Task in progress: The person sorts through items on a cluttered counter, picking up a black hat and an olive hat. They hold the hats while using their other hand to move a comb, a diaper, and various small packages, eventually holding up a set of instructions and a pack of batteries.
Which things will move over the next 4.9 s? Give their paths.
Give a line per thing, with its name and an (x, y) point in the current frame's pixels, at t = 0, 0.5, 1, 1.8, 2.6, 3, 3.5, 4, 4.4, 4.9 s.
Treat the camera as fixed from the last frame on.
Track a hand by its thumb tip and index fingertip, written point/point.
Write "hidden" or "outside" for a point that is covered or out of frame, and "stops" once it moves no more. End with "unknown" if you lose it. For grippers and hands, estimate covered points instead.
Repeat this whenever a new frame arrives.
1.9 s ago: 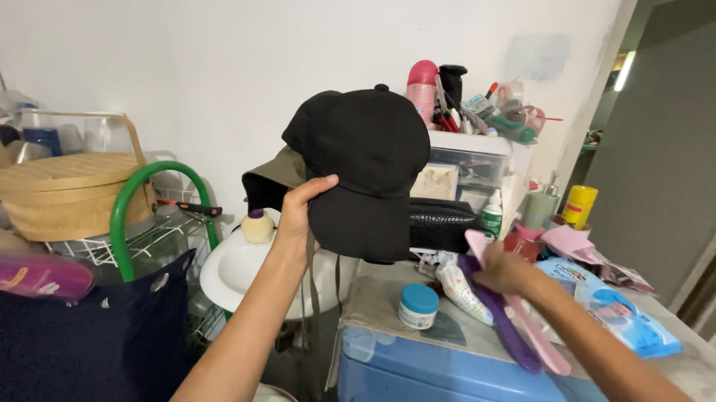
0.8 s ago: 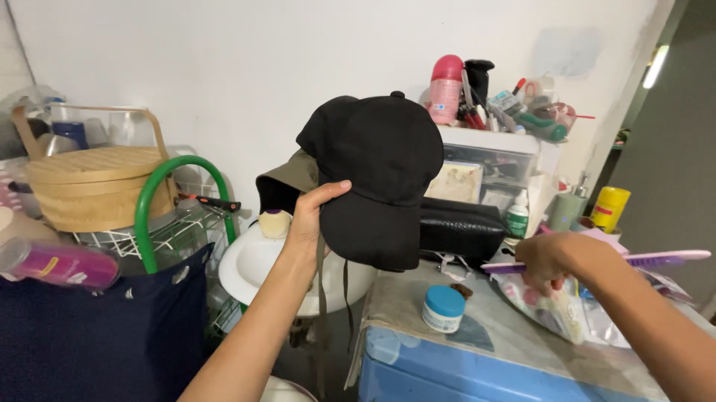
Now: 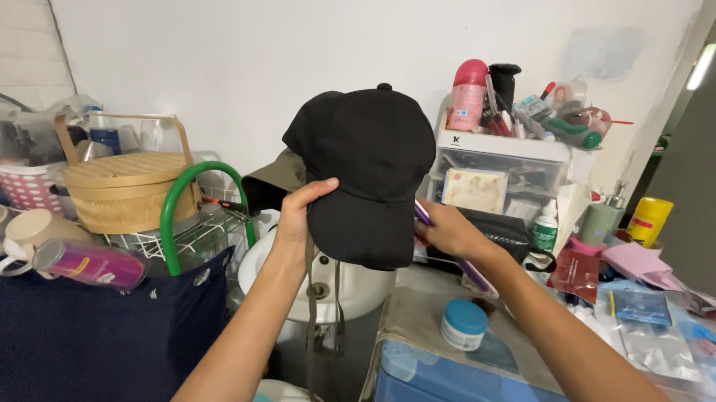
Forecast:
stack of black and olive hats: (356, 171) (360, 184) (350, 183) (554, 136) (568, 160) (489, 216) (469, 232) (471, 248) stops
pink and purple combs: (456, 251) (491, 267) (472, 266) (641, 222) (661, 205) (613, 228) (608, 278) (550, 208) (577, 182) (624, 263)
small white jar with blue lid: (463, 325) (463, 325) (459, 282) (453, 285) (453, 285) hidden hidden hidden hidden hidden
white printed diaper: (575, 331) (573, 331) (573, 331) (573, 331) (573, 331) (573, 331) (573, 331) (573, 331) (573, 331) (625, 348)
left hand: (331, 182)/(341, 186) (339, 192)/(348, 196) (323, 193)/(336, 196) (471, 155)/(497, 146) (490, 157)/(514, 147) (414, 221)/(432, 205) (402, 217)/(420, 213) (415, 251)/(418, 249) (401, 251)/(371, 233) (596, 364)/(613, 318)
right hand: (416, 227)/(412, 222) (447, 260)/(442, 252) (460, 295)/(463, 271) (645, 144)/(611, 147) (650, 167)/(644, 156) (588, 195)/(597, 168) (550, 236)/(542, 248) (561, 224)/(555, 213) (580, 210)/(579, 198) (630, 306)/(632, 274)

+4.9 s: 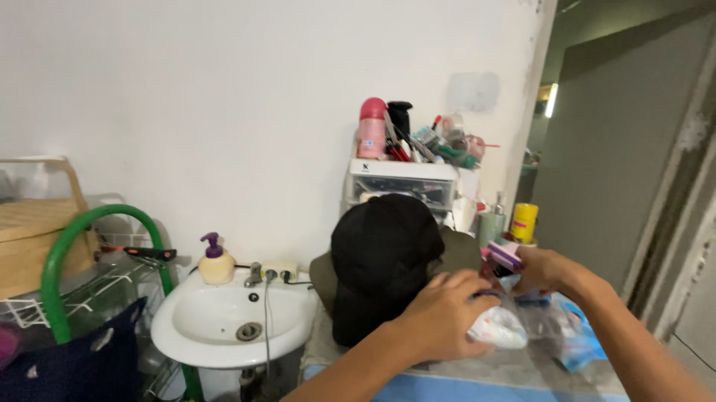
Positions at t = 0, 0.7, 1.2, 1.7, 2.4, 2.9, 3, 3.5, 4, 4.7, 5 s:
pink and purple combs: (509, 259) (583, 265) (589, 228) (529, 169) (448, 153) (434, 168) (439, 163) (439, 172) (434, 181) (511, 211) (527, 261)
white printed diaper: (498, 327) (473, 307) stops
clear zip bag with blue packet: (543, 313) (536, 281) (537, 230) (486, 159) (419, 163) hidden hidden hidden hidden hidden hidden
clear plastic drawer: (401, 191) (401, 191) (401, 191) (401, 191) (420, 194) (441, 187) stops
left hand: (485, 346)/(493, 305) (517, 275)/(503, 251) (510, 234)/(500, 220) (458, 170)/(449, 162) (376, 195)/(383, 187) (379, 172)/(372, 157) (391, 176)/(392, 155) (385, 182)/(386, 172) (381, 189)/(376, 184) (443, 207)/(433, 208) (481, 294)/(475, 282)
right hand: (517, 294)/(516, 267) (537, 268)/(537, 243) (551, 216)/(544, 203) (494, 158)/(499, 139) (428, 148)/(417, 131) (418, 174)/(400, 161) (420, 168)/(402, 157) (420, 178)/(406, 166) (423, 187)/(409, 172) (487, 202)/(476, 193) (500, 256)/(491, 247)

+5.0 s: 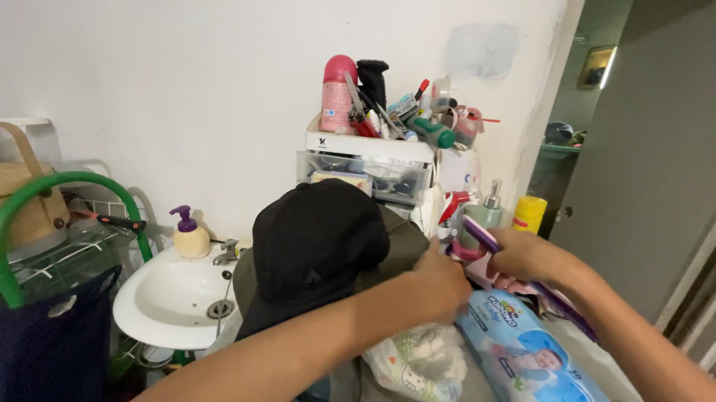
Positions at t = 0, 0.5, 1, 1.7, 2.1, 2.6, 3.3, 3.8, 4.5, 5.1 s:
pink and purple combs: (526, 277) (508, 295) (530, 295) (523, 266) (522, 265) (533, 257) (597, 252) (545, 205) (490, 256) (556, 257)
clear zip bag of foil blister packs: hidden (461, 260) (472, 282) (465, 234) (484, 216) (477, 194) (457, 196) (465, 180) (454, 172) (449, 174)
bunch of pink packets and sachets: (487, 271) (476, 271) (492, 278) (506, 278) (505, 280) (507, 278) (542, 222) (491, 204) (448, 207) (446, 204)
red and white instruction leaflet: (580, 309) (580, 309) (583, 297) (587, 280) (581, 277) (572, 271) (560, 263) (509, 231) (503, 145) (471, 151)
purple pen: hidden (445, 298) (461, 307) (504, 291) (503, 293) (485, 292) (472, 300) stops
small white tube: hidden hidden hidden hidden hidden hidden (474, 290) (474, 290) (474, 290) (521, 223)
left hand: (455, 313)/(452, 296) (440, 253)/(439, 248) (438, 321)/(439, 300) (441, 217)/(437, 217) (454, 205)/(453, 205) (448, 199)/(451, 197) (427, 195)/(426, 180) (470, 214)/(461, 191) (422, 199)/(428, 192) (425, 211)/(427, 197)
right hand: (490, 267)/(482, 254) (466, 294)/(470, 274) (482, 276)/(485, 260) (510, 288)/(521, 266) (515, 299)/(524, 264) (512, 289)/(521, 256) (550, 229)/(552, 209) (494, 174)/(491, 154) (488, 284)/(484, 261) (523, 229)/(528, 207)

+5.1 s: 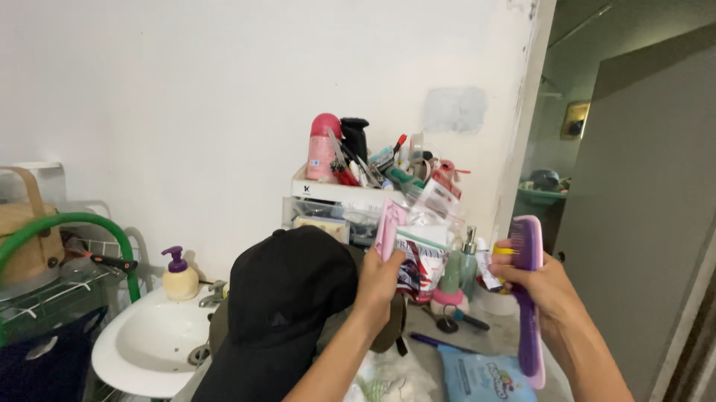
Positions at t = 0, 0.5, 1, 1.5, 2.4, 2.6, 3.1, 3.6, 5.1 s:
pink and purple combs: (528, 299) (473, 271) (541, 270) (533, 270) (546, 358) (561, 353) (483, 312) (453, 282) (389, 105)
blue baby wipes pack: (490, 377) (490, 377) (490, 377) (490, 377) (499, 399) outside (490, 389) stops
clear zip bag of foil blister packs: (425, 218) (429, 217) (454, 233) (418, 211) (443, 219) (443, 221) (436, 189) (406, 156) (322, 108)
bunch of pink packets and sachets: (411, 248) (416, 250) (435, 261) (401, 241) (388, 224) (386, 225) (369, 199) (344, 163) (269, 112)
red and white instruction leaflet: (439, 199) (449, 200) (505, 213) (476, 246) (425, 240) (424, 240) (411, 216) (381, 188) (305, 130)
purple pen: (439, 343) (439, 343) (439, 343) (439, 343) (439, 343) (439, 343) (439, 343) (460, 324) (366, 137)
small white tube: (486, 266) (426, 234) (440, 253) (393, 237) (390, 227) (387, 228) (371, 205) (341, 166) (268, 108)
left hand: (402, 252)/(406, 239) (434, 254)/(435, 238) (437, 264)/(440, 252) (402, 244)/(400, 235) (413, 242)/(405, 231) (413, 242)/(406, 227) (400, 220)/(397, 201) (369, 191)/(363, 183) (294, 131)/(290, 123)
right hand: (496, 271)/(501, 250) (439, 248)/(443, 224) (521, 232)/(538, 217) (505, 234)/(516, 214) (493, 376)/(483, 333) (515, 377)/(502, 333) (476, 343)/(474, 314) (437, 293)/(447, 268) (384, 124)/(390, 107)

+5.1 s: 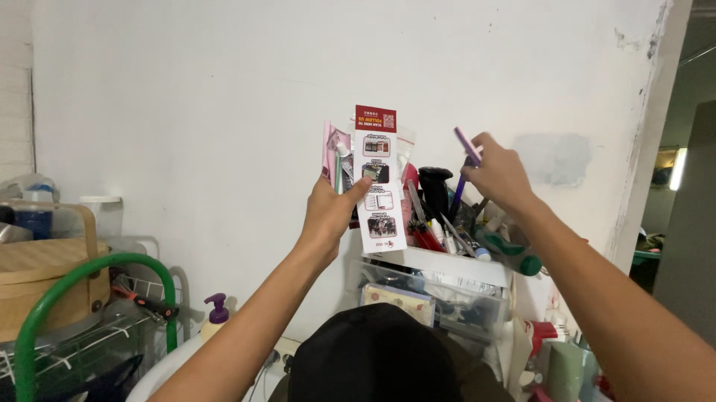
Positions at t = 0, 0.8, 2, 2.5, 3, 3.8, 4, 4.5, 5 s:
pink and purple combs: (472, 150) (462, 162) outside outside outside outside outside outside (605, 355)
clear zip bag of foil blister packs: (401, 154) (411, 155) (602, 274) (590, 287) (598, 318) (614, 322) (616, 325) (597, 308) (590, 313)
bunch of pink packets and sachets: (339, 159) (344, 154) (490, 261) (482, 270) (484, 301) (498, 313) (498, 317) (487, 310) (483, 307)
red and white instruction leaflet: (378, 179) (385, 178) (551, 306) (540, 313) (547, 343) (561, 343) (561, 351) (548, 331) (541, 331)
small white tube: (345, 156) (350, 154) (502, 264) (494, 273) (495, 296) hidden hidden hidden hidden
left hand: (367, 181)/(361, 171) (373, 181)/(368, 168) (536, 308)/(523, 283) (525, 315)/(513, 292) (530, 343)/(533, 329) (545, 339)/(550, 333) (548, 347)/(553, 337) (534, 328)/(538, 318) (528, 329)/(535, 320)
right hand: (466, 171)/(472, 152) (454, 182)/(463, 161) outside/(600, 388) outside outside/(561, 398) outside/(619, 400) outside/(611, 401) outside (582, 387)/(596, 366)

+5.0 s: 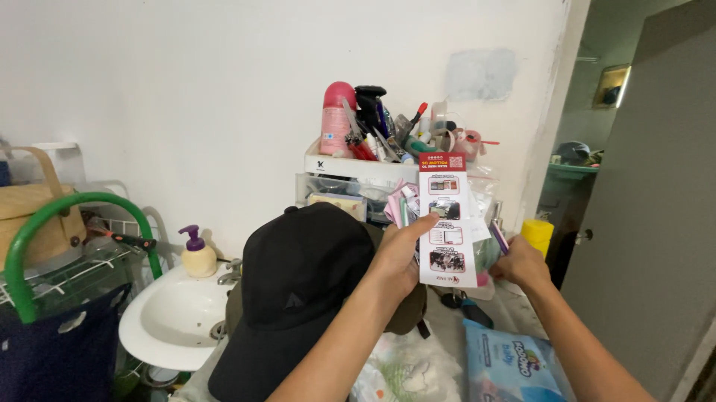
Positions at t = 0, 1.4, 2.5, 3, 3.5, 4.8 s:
pink and purple combs: (501, 239) (524, 281) (547, 365) stops
white printed diaper: (414, 363) (414, 363) (409, 377) (484, 327) (480, 297) (486, 337)
blue baby wipes pack: (515, 365) (546, 333) (579, 351) stops
clear zip bag of foil blister packs: (480, 201) (520, 218) (483, 193) (478, 195) (461, 192) (414, 137)
bunch of pink packets and sachets: (403, 205) (425, 217) (389, 198) (384, 202) (366, 204) (310, 153)
red and white instruction leaflet: (445, 219) (471, 238) (436, 216) (431, 223) (416, 223) (363, 169)
left hand: (434, 217)/(443, 212) (458, 234)/(468, 232) (423, 213)/(435, 209) (417, 220)/(428, 217) (402, 224)/(414, 217) (347, 173)/(359, 161)
right hand: (492, 270)/(504, 254) (534, 308)/(514, 270) (417, 368)/(433, 315) (449, 280)/(454, 270) (487, 275)/(492, 264) (418, 318)/(432, 312)

